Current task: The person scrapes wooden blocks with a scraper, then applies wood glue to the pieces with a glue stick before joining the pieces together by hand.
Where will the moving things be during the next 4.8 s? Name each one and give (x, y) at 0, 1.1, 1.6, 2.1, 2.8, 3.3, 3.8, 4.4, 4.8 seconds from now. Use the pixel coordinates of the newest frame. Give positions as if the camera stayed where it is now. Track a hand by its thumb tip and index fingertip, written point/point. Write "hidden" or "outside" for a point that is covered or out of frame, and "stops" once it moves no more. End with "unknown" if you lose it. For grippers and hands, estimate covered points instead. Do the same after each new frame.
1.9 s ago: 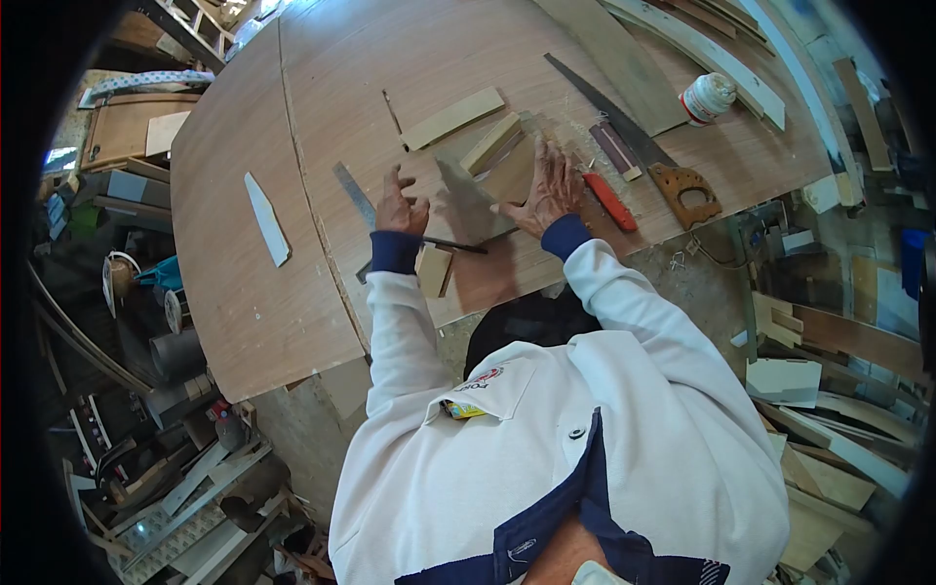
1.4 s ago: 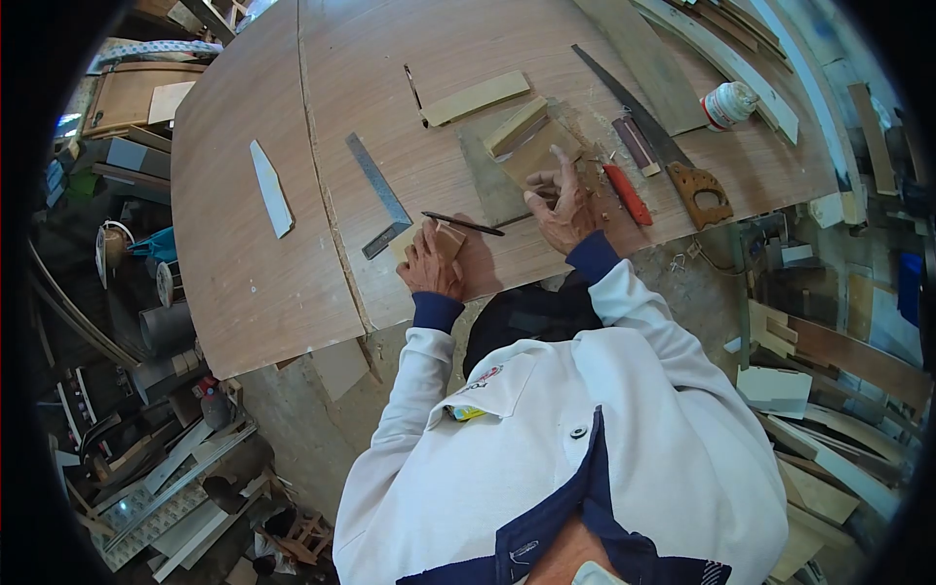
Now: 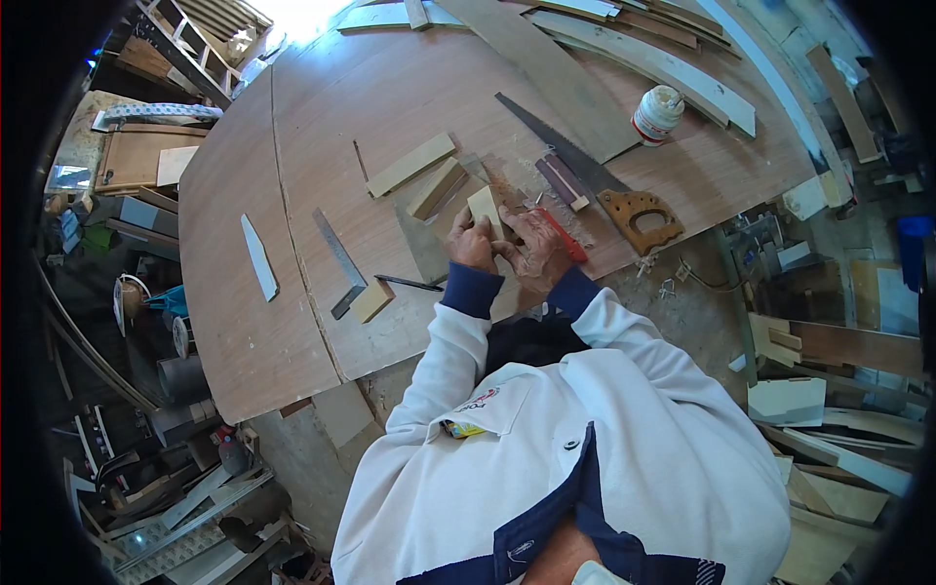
small pale wooden block: (486, 214) (554, 180) (596, 171) (610, 174) (608, 147) (623, 128) (612, 123) (600, 124) (588, 126)
glue-coated spreading stick: hidden hidden hidden (675, 98) (703, 94) (714, 119) (663, 131) (650, 132) (641, 130)
left hand: (490, 220)/(489, 205) (549, 182)/(523, 187) (593, 177)/(573, 152) (608, 182)/(584, 154) (602, 141)/(588, 142) (610, 119)/(609, 115) (593, 112)/(606, 109) (582, 112)/(594, 106) (572, 115)/(580, 103)
right hand: (499, 246)/(503, 211) (567, 201)/(578, 203) (676, 121)/(686, 118) (670, 95)/(676, 98) (729, 86)/(730, 96) (759, 143)/(748, 142) (706, 163)/(699, 155) (696, 161)/(690, 152) (690, 160)/(684, 152)

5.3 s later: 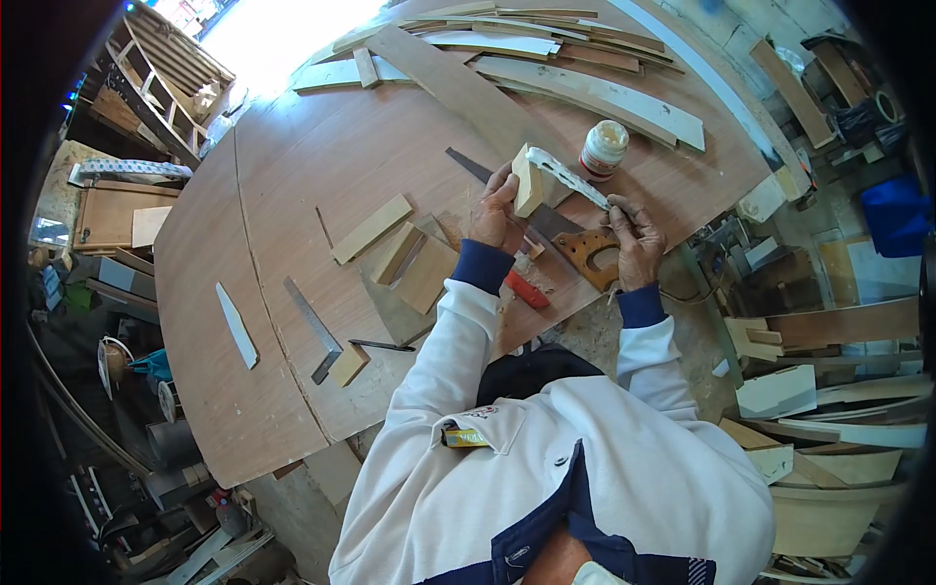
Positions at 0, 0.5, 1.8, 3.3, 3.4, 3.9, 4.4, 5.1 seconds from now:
small pale wooden block: (528, 181) (525, 180) (529, 180) (511, 184) (515, 186) (520, 191) (512, 189) (511, 193)
glue-coated spreading stick: (569, 177) (565, 176) (560, 187) (573, 186) (572, 179) (566, 183) (565, 199) (562, 178)
left hand: (510, 172)/(521, 158) (507, 173)/(516, 159) (511, 173)/(519, 161) (495, 179)/(506, 173) (498, 181)/(510, 174) (502, 184)/(515, 179) (498, 182)/(509, 178) (498, 189)/(512, 188)
right hand: (614, 208)/(611, 198) (608, 212)/(603, 204) (586, 230)/(582, 221) (603, 220)/(607, 213) (605, 210)/(608, 205) (598, 211)/(601, 205) (598, 226)/(602, 220) (593, 208)/(597, 203)

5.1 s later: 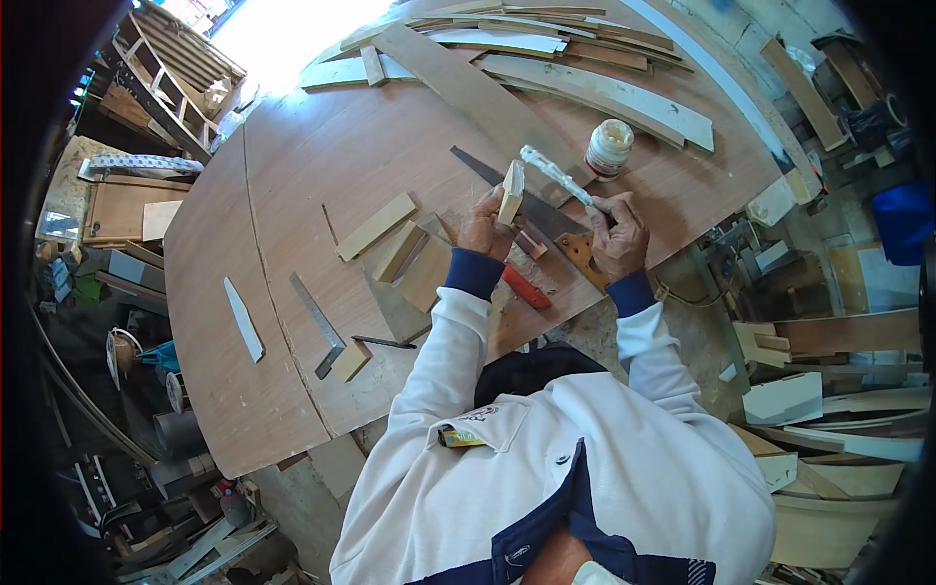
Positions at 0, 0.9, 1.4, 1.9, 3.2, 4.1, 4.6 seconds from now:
small pale wooden block: (512, 193) (500, 196) (480, 225) (471, 252) (416, 298) (413, 271) (476, 223)
glue-coated spreading stick: (560, 178) (598, 170) (646, 133) (625, 127) stops
left hand: (498, 188)/(513, 188) (483, 190)/(493, 186) (467, 218)/(470, 206) (458, 247)/(450, 229) (397, 296)/(378, 287) (425, 283)/(411, 282) (474, 245)/(464, 228)
right hand: (594, 209)/(598, 204) (627, 205)/(631, 199) (675, 140)/(679, 139) (644, 118)/(643, 113) (436, 318)/(437, 301) (435, 303)/(439, 295) (621, 182)/(639, 171)

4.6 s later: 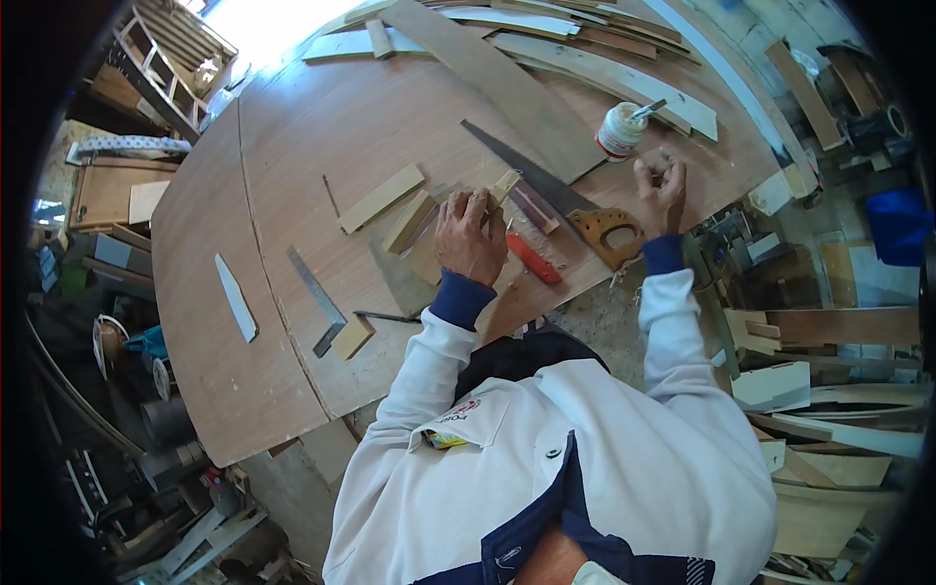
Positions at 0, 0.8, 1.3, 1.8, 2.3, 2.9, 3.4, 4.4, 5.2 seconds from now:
small pale wooden block: (500, 192) (539, 195) (548, 200) (565, 194) (582, 182) (608, 141) (611, 140) (613, 146) (611, 148)
glue-coated spreading stick: (648, 110) (648, 110) (648, 110) (648, 110) (640, 113) (677, 112) (663, 132) (656, 148) (666, 151)
left hand: (497, 213)/(488, 195) (516, 188)/(520, 183) (531, 205)/(543, 198) (554, 209)/(553, 190) (571, 192)/(565, 176) (602, 154)/(596, 148) (606, 152)/(599, 146) (612, 159)/(602, 149) (605, 162)/(597, 152)
right hand: (639, 161)/(655, 152) (571, 211)/(569, 181) (574, 202)/(572, 181) (643, 143)/(659, 135) (649, 96)/(654, 106) (718, 109)/(708, 119) (707, 141)/(699, 139) (679, 180)/(686, 166) (684, 180)/(693, 166)

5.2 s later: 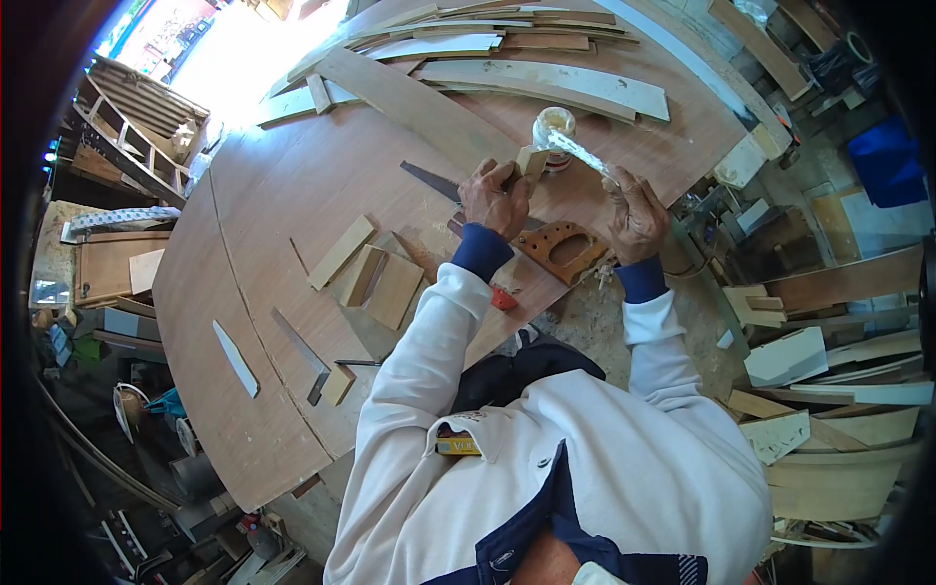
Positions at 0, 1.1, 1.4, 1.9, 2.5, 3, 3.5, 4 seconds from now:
small pale wooden block: (529, 165) (492, 189) (449, 236) (430, 273) (413, 289) (384, 299) (372, 315) (368, 318)
glue-coated spreading stick: (582, 155) (578, 114) (558, 116) (561, 117) (551, 115) (543, 114) stops
left hand: (525, 181)/(517, 173) (489, 207)/(484, 202) (449, 243)/(435, 241) (430, 273)/(421, 283) (413, 294)/(396, 291) (391, 303)/(345, 297) (346, 325)/(329, 308) (353, 324)/(343, 296)
right hand: (610, 182)/(613, 164) (602, 111)/(604, 103) (559, 107)/(562, 101) (567, 104)/(563, 95) (534, 142)/(541, 108) (403, 341)/(394, 289) (396, 325)/(392, 293) (392, 329)/(387, 298)

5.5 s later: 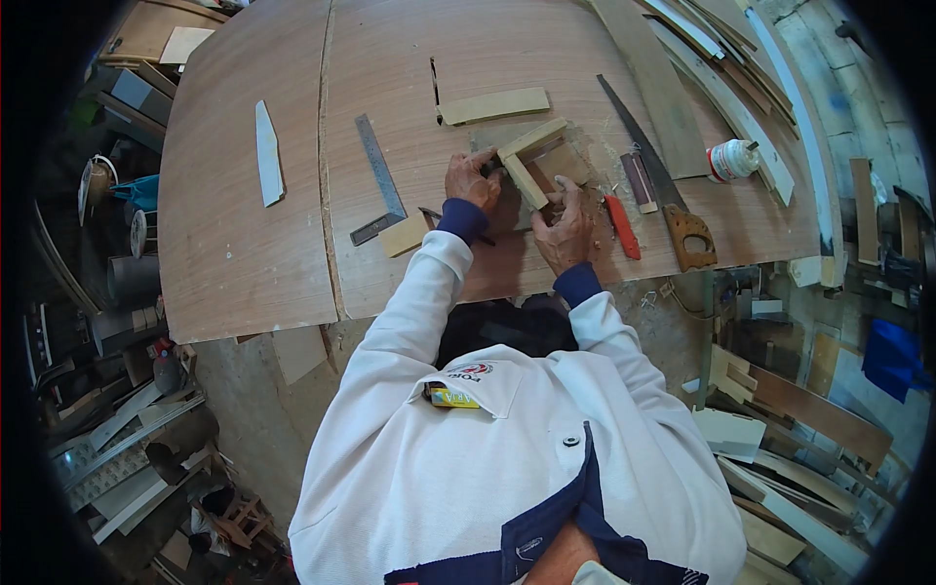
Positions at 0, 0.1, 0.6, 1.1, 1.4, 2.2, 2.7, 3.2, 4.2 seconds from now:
brown square wooden panel: (557, 165) (557, 165) (557, 165) (559, 172) (557, 180) (561, 181) (553, 184) stops
flat grey-green base board: (509, 206) (509, 206) (509, 206) (523, 206) (535, 211) (541, 213) stops
left hand: (494, 173)/(492, 150) (494, 173)/(493, 150) (494, 175)/(493, 149) (532, 218)/(487, 141) (527, 216)/(484, 135) (519, 214)/(482, 134) stops
right hand: (538, 213)/(558, 178) (538, 214)/(558, 178) (544, 217)/(563, 177) (578, 199)/(598, 155) (579, 207)/(598, 167) (577, 210)/(594, 173) (578, 208)/(593, 173) (562, 171)/(589, 137) (523, 150)/(561, 110)

